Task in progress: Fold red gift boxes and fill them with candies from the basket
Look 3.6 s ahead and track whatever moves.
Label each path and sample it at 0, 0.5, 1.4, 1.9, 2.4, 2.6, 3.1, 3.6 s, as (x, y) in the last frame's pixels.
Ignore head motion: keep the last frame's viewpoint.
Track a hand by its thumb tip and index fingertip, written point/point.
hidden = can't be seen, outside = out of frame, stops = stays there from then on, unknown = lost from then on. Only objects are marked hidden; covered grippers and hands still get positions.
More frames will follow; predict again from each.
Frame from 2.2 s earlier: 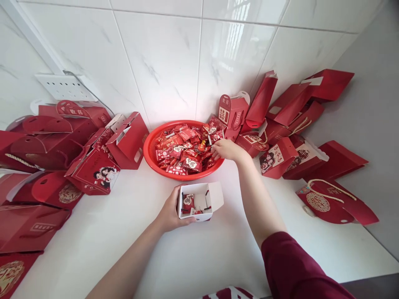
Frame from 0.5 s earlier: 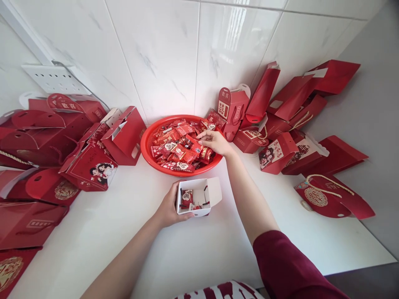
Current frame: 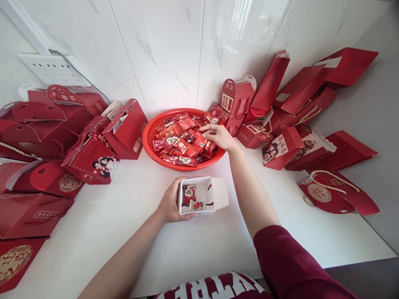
red gift box with rounded flaps: (198, 196) (198, 195) (197, 192) (202, 199) (207, 203) (206, 202) (201, 206) (199, 204)
red candy packet: (198, 135) (207, 133) (213, 145) (202, 201) (202, 201) (202, 201) hidden hidden
left hand: (195, 214)/(189, 179) (196, 213)/(189, 179) (197, 208)/(190, 177) (185, 207)/(187, 172) (183, 201)/(192, 180) (189, 204)/(197, 184) (194, 204)/(198, 187) (201, 217)/(204, 187)
right hand: (202, 136)/(199, 131) (209, 127)/(208, 124) (217, 138)/(214, 141) (230, 186)/(223, 169) (228, 223)/(226, 173) (219, 228)/(212, 183) (214, 204)/(209, 188) (207, 200)/(204, 186)

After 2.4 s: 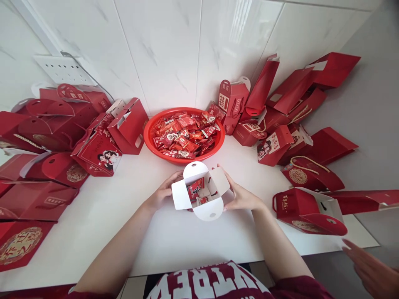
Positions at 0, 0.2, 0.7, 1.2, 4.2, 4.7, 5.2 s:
red gift box with rounded flaps: (201, 192) (201, 191) (196, 194) (194, 192) outside outside (11, 124)
left hand: (179, 189)/(189, 172) (185, 192)/(193, 176) (190, 192)/(194, 178) (196, 203)/(199, 177) (11, 161)/outside (5, 164)/outside (31, 138)/outside
right hand: (221, 210)/(220, 166) (212, 214)/(207, 174) (208, 193)/(204, 178) (201, 189)/(200, 177) (204, 186)/(202, 188) stops

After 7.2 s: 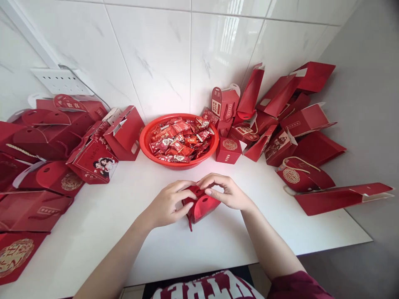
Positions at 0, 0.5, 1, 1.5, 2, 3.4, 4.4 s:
red gift box with rounded flaps and cord: (201, 203) (192, 204) (192, 203) (190, 207) (186, 201) (191, 198) (193, 200)
left hand: (191, 202)/(197, 201) (185, 196)/(189, 189) (178, 191)/(179, 183) (177, 188)/(181, 179) (178, 187)/(185, 179) (177, 204)/(171, 200) (194, 223)/(190, 178)
right hand: (206, 191)/(202, 192) (193, 216)/(186, 191) (198, 219)/(194, 197) (204, 225)/(189, 216) (192, 212)/(189, 212) (203, 193)/(214, 197) (194, 206)/(192, 177)

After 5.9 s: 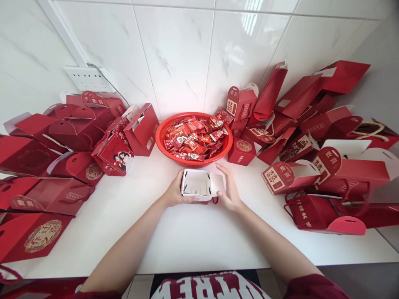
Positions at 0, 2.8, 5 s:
right hand: (216, 192)/(216, 166) (196, 161)/(191, 157) unknown

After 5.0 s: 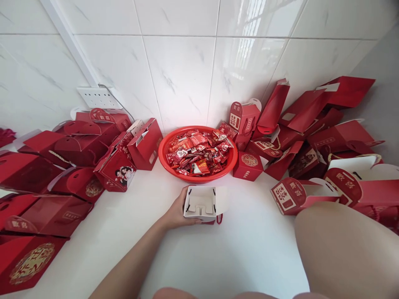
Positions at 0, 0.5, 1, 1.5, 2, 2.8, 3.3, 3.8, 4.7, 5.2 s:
small red wrapped candy: hidden hidden hidden hidden hidden hidden (205, 165) (208, 160) (198, 206) (198, 206)
left hand: (201, 224)/(198, 189) (201, 223)/(198, 188) (202, 224)/(198, 189) (201, 223)/(198, 188) (201, 223)/(191, 187) (202, 222)/(197, 188) (202, 222)/(197, 189) (199, 227)/(187, 186) (204, 224)/(200, 189) (204, 220)/(199, 188)

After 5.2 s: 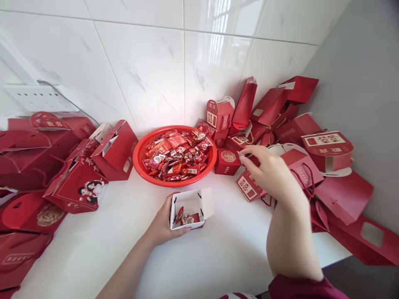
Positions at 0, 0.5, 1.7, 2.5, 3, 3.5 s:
red gift box with red rope handle: (298, 166) (284, 162) (257, 134) stops
dark red gift box with gold lettering: (303, 225) (303, 225) (303, 225) (303, 225) (253, 178) (238, 171)
plain red gift bag: (343, 196) (343, 196) (343, 196) (320, 182) (312, 177) (316, 200)
red gift box with window: (368, 238) (368, 238) (368, 238) (301, 203) (277, 190) (267, 187)
right hand: (245, 158)/(241, 156) (268, 164)/(299, 140) (284, 142)/(295, 130) unknown

